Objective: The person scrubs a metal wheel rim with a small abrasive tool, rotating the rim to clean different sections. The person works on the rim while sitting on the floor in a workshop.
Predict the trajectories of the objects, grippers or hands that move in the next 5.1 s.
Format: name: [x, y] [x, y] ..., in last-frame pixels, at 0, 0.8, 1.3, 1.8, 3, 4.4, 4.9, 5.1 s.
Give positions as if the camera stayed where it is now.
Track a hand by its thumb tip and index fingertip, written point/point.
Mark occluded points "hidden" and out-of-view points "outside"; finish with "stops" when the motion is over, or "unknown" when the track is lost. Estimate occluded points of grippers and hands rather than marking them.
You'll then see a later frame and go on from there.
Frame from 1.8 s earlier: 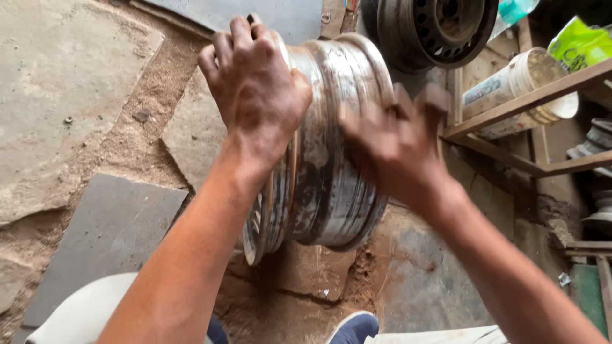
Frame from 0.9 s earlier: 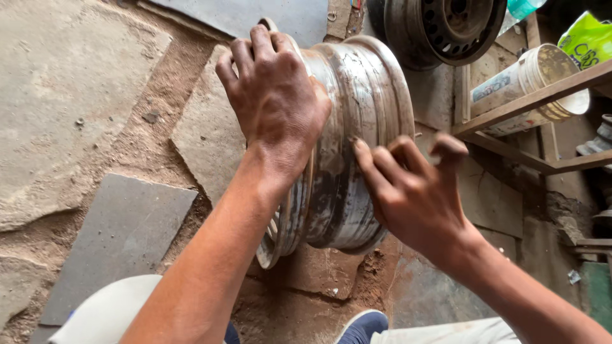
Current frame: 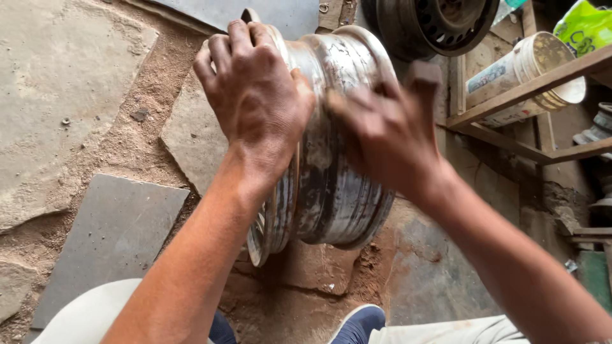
silver metal wheel rim: [320, 141] [312, 148] [307, 148] [309, 149] [309, 147] [313, 144] [302, 146] [303, 147]
small brown piece of sandpaper: [338, 118] [333, 72] [328, 99] [327, 148] [342, 159] [354, 129] hidden hidden
left hand: [284, 65]/[256, 24] [276, 84]/[242, 34] [275, 84]/[245, 45] [272, 76]/[250, 45] [270, 75]/[246, 37] [278, 68]/[249, 33] [269, 72]/[241, 29] [272, 74]/[232, 28]
right hand: [329, 122]/[330, 102] [340, 92]/[340, 96] [335, 136]/[326, 114] [331, 154]/[322, 131] [343, 194]/[347, 172] [339, 159]/[339, 133] [332, 113]/[340, 97] [328, 162]/[351, 131]

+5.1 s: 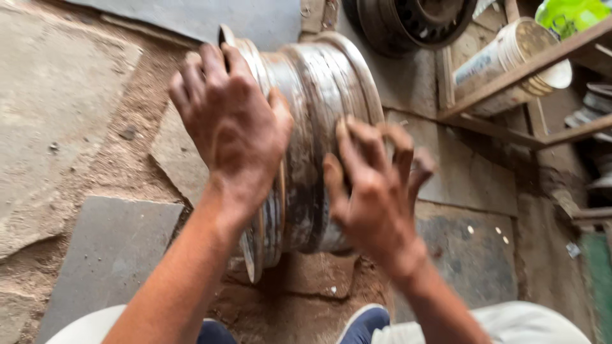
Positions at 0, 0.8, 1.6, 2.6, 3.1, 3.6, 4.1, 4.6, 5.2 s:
silver metal wheel rim: [301, 151] [306, 153] [299, 151] [301, 148] [288, 141] [270, 136] [270, 132] [280, 137] [292, 130]
left hand: [267, 87]/[228, 49] [263, 82]/[227, 44] [260, 80]/[227, 44] [360, 122]/[321, 81] [343, 119]/[321, 82] [374, 56]/[347, 28] [360, 94]/[331, 73] [367, 122]/[342, 88] [368, 107]/[360, 68]
right hand: [326, 164]/[344, 133] [299, 64]/[311, 48] [333, 169]/[333, 124] [398, 1]/[351, 9] outside/[334, 9] outside/[322, 4] outside/[317, 26] outside/[343, 8] outside

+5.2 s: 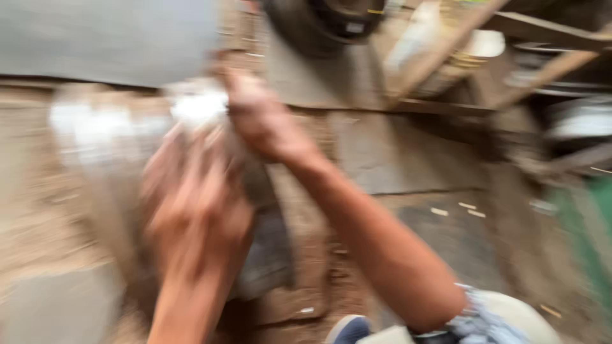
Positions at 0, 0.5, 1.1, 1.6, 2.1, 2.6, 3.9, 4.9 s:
silver metal wheel rim: [177, 196] [197, 207] [194, 218] [189, 219] [182, 212] [184, 210] [184, 205] [187, 195]
left hand: [231, 167]/[218, 135] [207, 147]/[197, 125] [197, 114]/[195, 110] [198, 149]/[196, 135] [205, 183]/[202, 155] [196, 184]/[199, 151] [221, 170]/[220, 144] [193, 153]/[207, 157]
right hand: [215, 74]/[199, 42] [220, 55]/[198, 77] [214, 70]/[198, 81] [211, 75]/[197, 76] [208, 67]/[196, 77] [208, 69]/[196, 74] [236, 57]/[193, 77] [212, 25]/[192, 68]

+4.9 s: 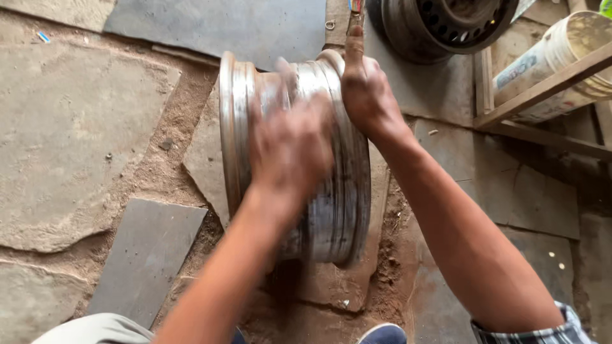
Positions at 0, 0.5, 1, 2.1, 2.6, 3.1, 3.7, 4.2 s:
silver metal wheel rim: [295, 161] [297, 159] [298, 158] [292, 161] [293, 158] [294, 165] [296, 180] [297, 176]
left hand: [309, 127]/[316, 133] [313, 118]/[323, 96] [311, 120]/[317, 107] [329, 184]/[329, 165] [321, 159]/[324, 138] [310, 90]/[309, 84] [307, 92]/[298, 95] [306, 130]/[301, 111]
right hand: [359, 23]/[322, 57] [347, 23]/[330, 48] [341, 28]/[323, 56] [351, 30]/[321, 55] [345, 30]/[323, 59] [349, 47]/[315, 76] [353, 80]/[329, 72] [347, 72]/[320, 69]

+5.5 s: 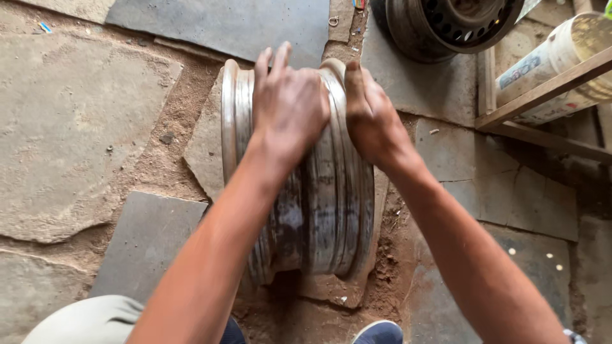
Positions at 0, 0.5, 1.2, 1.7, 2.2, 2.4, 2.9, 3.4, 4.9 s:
silver metal wheel rim: [298, 172] [298, 150] [305, 163] [303, 159] [300, 161] [293, 158] [291, 158] [290, 157] [289, 153]
small brown piece of sandpaper: hidden [321, 179] [341, 165] [301, 106] [295, 85] [306, 121] [307, 101] [300, 86] [296, 82]
left hand: [318, 90]/[312, 108] [314, 174]/[317, 145] [259, 118]/[234, 88] [250, 107]/[228, 76] [250, 106]/[223, 71] [248, 110]/[222, 76] [248, 112]/[222, 79] [249, 117]/[220, 86] [247, 101]/[216, 68]
right hand: [355, 68]/[331, 68] [328, 147]/[343, 119] [327, 176]/[340, 166] [290, 112]/[304, 112] [288, 94]/[304, 93] [305, 128]/[321, 127] [305, 109]/[325, 105] [287, 84]/[298, 72] [290, 88]/[298, 76]

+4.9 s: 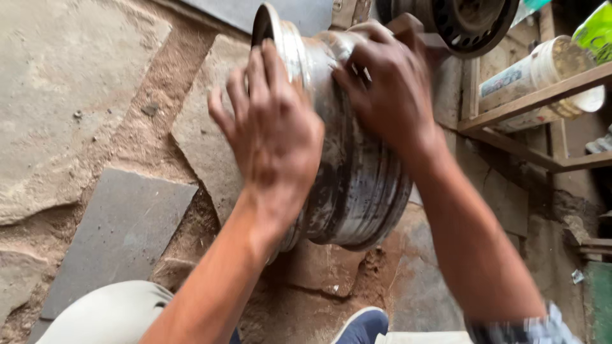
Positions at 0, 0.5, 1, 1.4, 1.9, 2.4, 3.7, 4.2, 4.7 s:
silver metal wheel rim: [330, 139] [330, 124] [331, 124] [330, 125] [330, 127] [329, 128] [329, 129] [333, 119] [331, 119]
small brown piece of sandpaper: [342, 67] [335, 42] [331, 38] [336, 43] [334, 37] [335, 35] [378, 81] [378, 129] [381, 99]
left hand: [292, 81]/[265, 40] [284, 58]/[261, 18] [287, 48]/[264, 11] [284, 53]/[261, 12] [285, 54]/[262, 18] [285, 56]/[264, 21] [285, 69]/[261, 29] [283, 32]/outside [285, 26]/outside
right hand: [336, 72]/[344, 60] [325, 40]/[343, 38] [330, 41]/[344, 37] [330, 50]/[346, 45] [335, 43]/[351, 40] [328, 40]/[349, 42] [366, 82]/[369, 72] [377, 129]/[389, 120] [385, 109]/[388, 94]

